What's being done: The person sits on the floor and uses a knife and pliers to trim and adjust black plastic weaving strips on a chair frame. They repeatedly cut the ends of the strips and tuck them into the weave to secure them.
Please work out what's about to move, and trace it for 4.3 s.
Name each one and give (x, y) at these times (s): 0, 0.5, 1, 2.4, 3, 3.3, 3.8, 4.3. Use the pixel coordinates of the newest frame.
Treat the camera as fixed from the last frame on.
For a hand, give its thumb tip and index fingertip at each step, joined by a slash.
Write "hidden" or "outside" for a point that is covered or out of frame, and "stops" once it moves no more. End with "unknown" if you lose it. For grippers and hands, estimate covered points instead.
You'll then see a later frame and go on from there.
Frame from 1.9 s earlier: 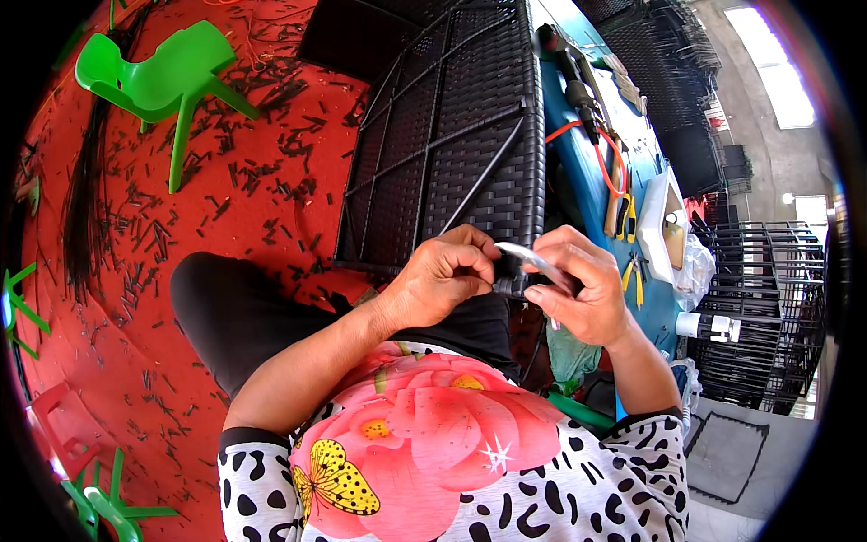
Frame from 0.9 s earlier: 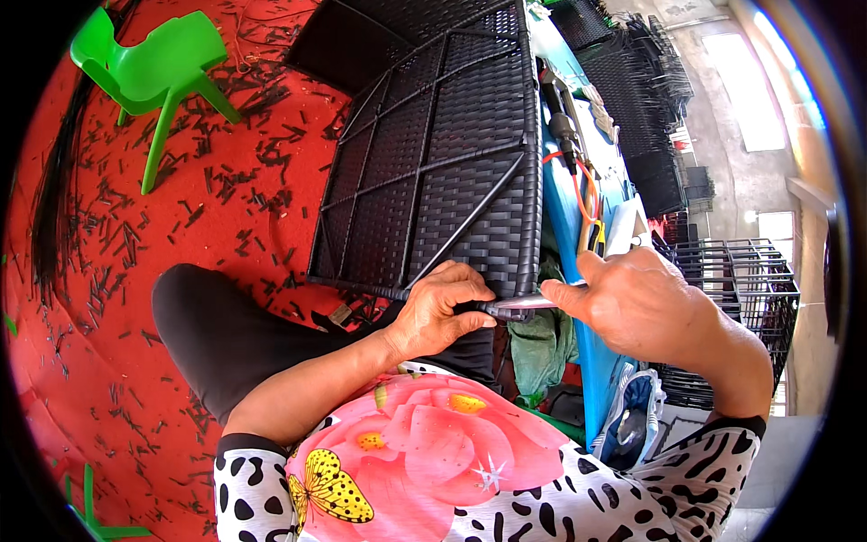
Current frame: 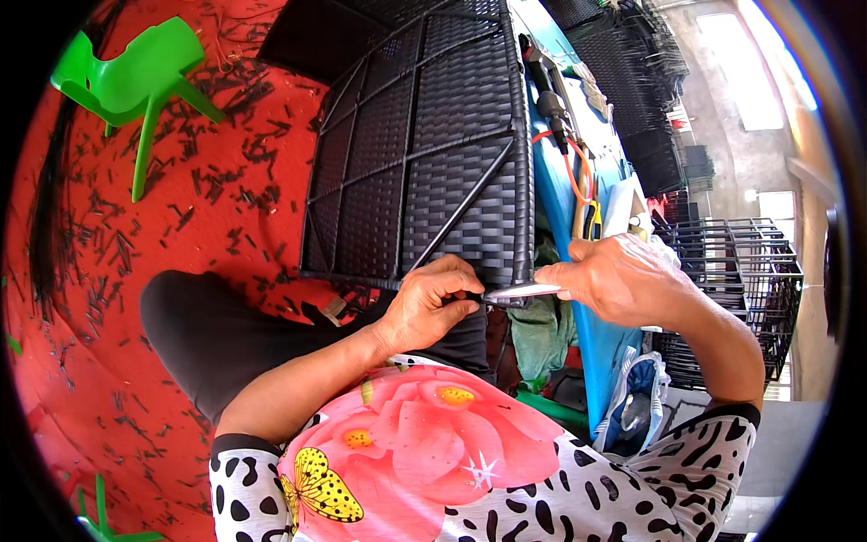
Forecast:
metal weaving knife with cloth strip tied on: (549, 287) (552, 289) (554, 288) (548, 288) (549, 290) (588, 285) (552, 278) (400, 198)
black plastic weaving strip: (469, 295) (489, 298) (508, 296) (486, 296) (490, 295) (479, 289) (492, 297) (492, 297)
left hand: (472, 308)/(480, 293) (477, 301)/(480, 295) (493, 301)/(496, 297) (474, 301)/(473, 299) (474, 296)/(478, 288) (473, 305)/(491, 283) (469, 301)/(469, 243) (457, 278)/(464, 295)
right hand: (568, 291)/(559, 284) (569, 286)/(576, 286) (576, 289)/(575, 282) (578, 290)/(576, 281) (569, 292)/(556, 266) (602, 296)/(615, 250) (576, 269)/(583, 266) (539, 302)/(533, 275)

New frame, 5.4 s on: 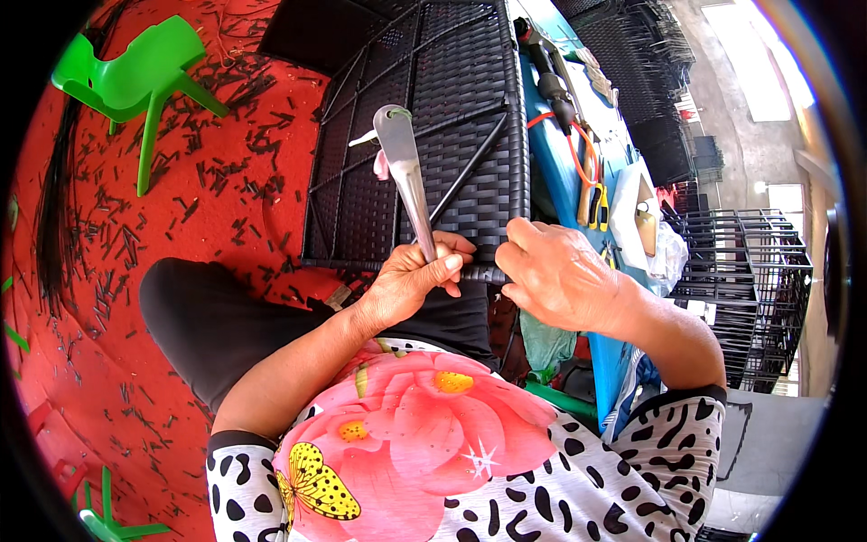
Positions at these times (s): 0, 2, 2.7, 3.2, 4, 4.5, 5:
metal weaving knife with cloth strip tied on: (408, 179) (579, 218) (543, 345) (524, 334) (565, 345) (565, 324) (567, 316)
black plastic weaving strip: (490, 274) (467, 273) (470, 276) (468, 276) (466, 272) stops
left hand: (456, 255)/(461, 278) (479, 291)/(484, 265) (478, 292)/(487, 266) (463, 284)/(482, 269) (469, 287)/(482, 267) (464, 279)/(485, 268) (466, 275)/(487, 266)
right hand: (516, 283)/(520, 269) (530, 240)/(539, 220) (520, 336)/(530, 331) (519, 355)/(515, 340) (518, 321)/(535, 315) (529, 314)/(538, 308) (528, 299)/(532, 297)

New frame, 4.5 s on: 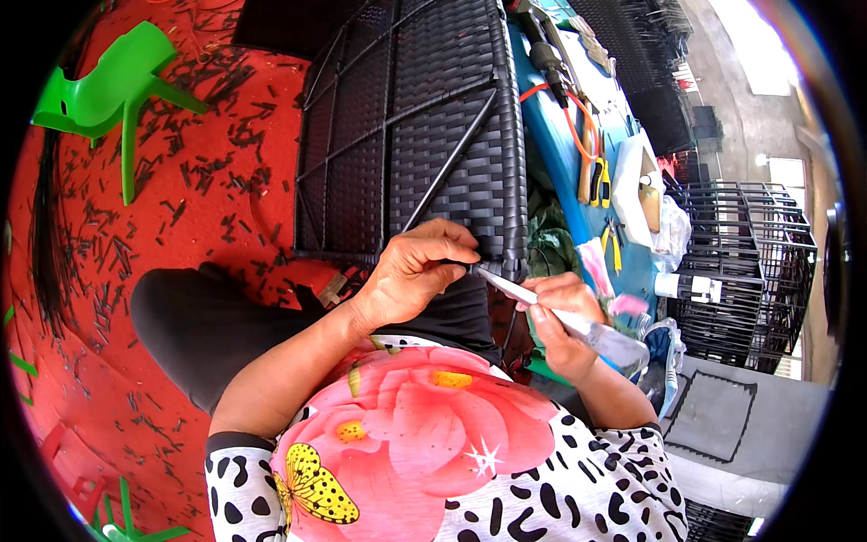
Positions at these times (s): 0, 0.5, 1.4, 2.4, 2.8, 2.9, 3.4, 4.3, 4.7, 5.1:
metal weaving knife with cloth strip tied on: (566, 320) (567, 317) (555, 335) (556, 324) (527, 341) stops
black plastic weaving strip: (458, 264) (463, 259) (476, 257) (478, 256) (477, 257) (479, 257) (483, 260) (487, 256) (477, 260) (477, 262)
left hand: (457, 272)/(479, 259) (459, 267)/(481, 257) (476, 263)/(476, 260) (470, 264)/(470, 264) (468, 264)/(472, 263) (471, 263)/(475, 260) (474, 263)/(481, 256) (478, 258)/(480, 255) (459, 271)/(481, 260) (465, 271)/(480, 260)
right hand: (528, 310)/(537, 304) (526, 294)/(530, 293) (516, 309)/(528, 304) (506, 275)/(518, 217) (503, 268)/(515, 211) (500, 267)/(518, 209) (502, 262)/(520, 205) (495, 260)/(522, 180) (493, 266)/(506, 205) (498, 265)/(503, 209)

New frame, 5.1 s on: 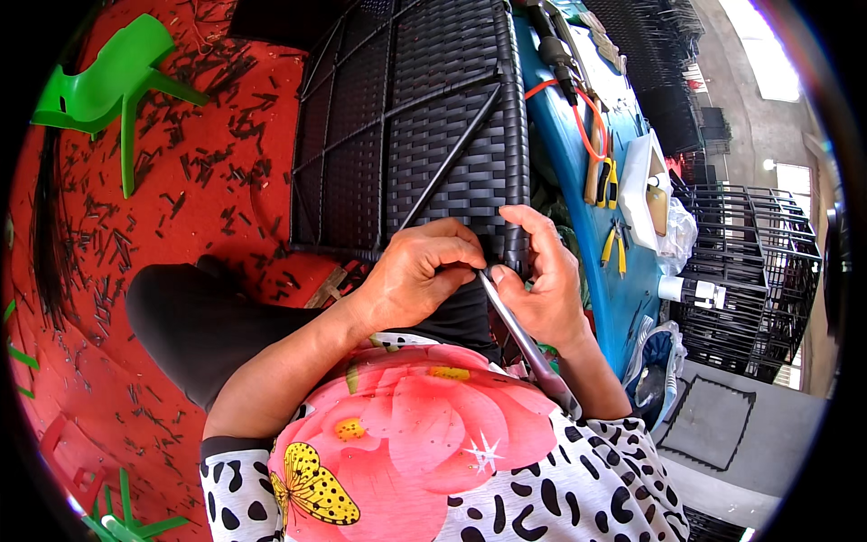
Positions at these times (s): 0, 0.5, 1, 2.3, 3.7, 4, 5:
metal weaving knife with cloth strip tied on: (530, 347) (530, 347) (530, 347) (530, 347) (509, 308) (511, 303) (519, 289)
black plastic weaving strip: (477, 267) (487, 264) (489, 261) (496, 258) (561, 259) stops
left hand: (464, 276)/(480, 265) (471, 269)/(480, 266) (477, 268)/(481, 264) (482, 265)/(484, 259) (477, 265)/(483, 262) (475, 263)/(486, 261) (474, 272)/(488, 262)
right hand: (498, 271)/(505, 212) (498, 275)/(500, 214) (496, 272)/(498, 210) (505, 251)/(497, 206) (509, 320)/(503, 280) (510, 323)/(504, 280) (532, 324)/(510, 281)

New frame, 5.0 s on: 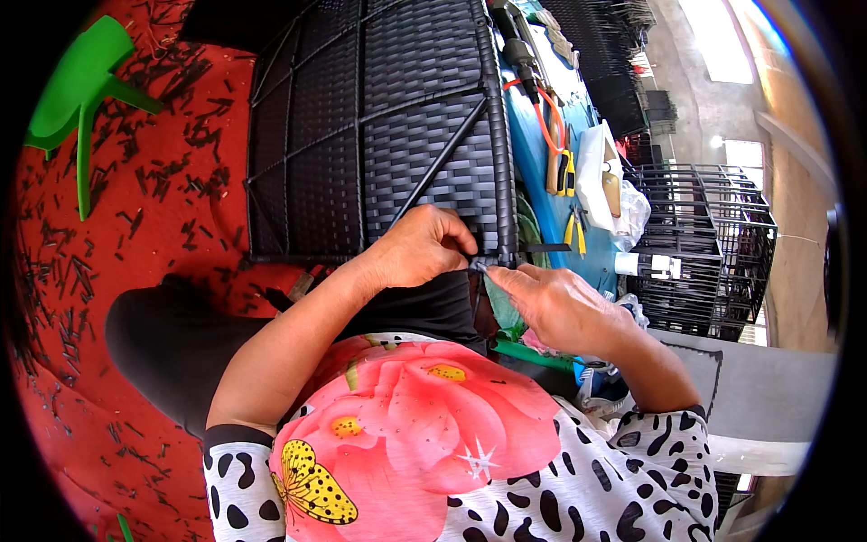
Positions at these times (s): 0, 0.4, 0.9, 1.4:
left hand: (461, 266)/(472, 255) (469, 278)/(482, 254) stops

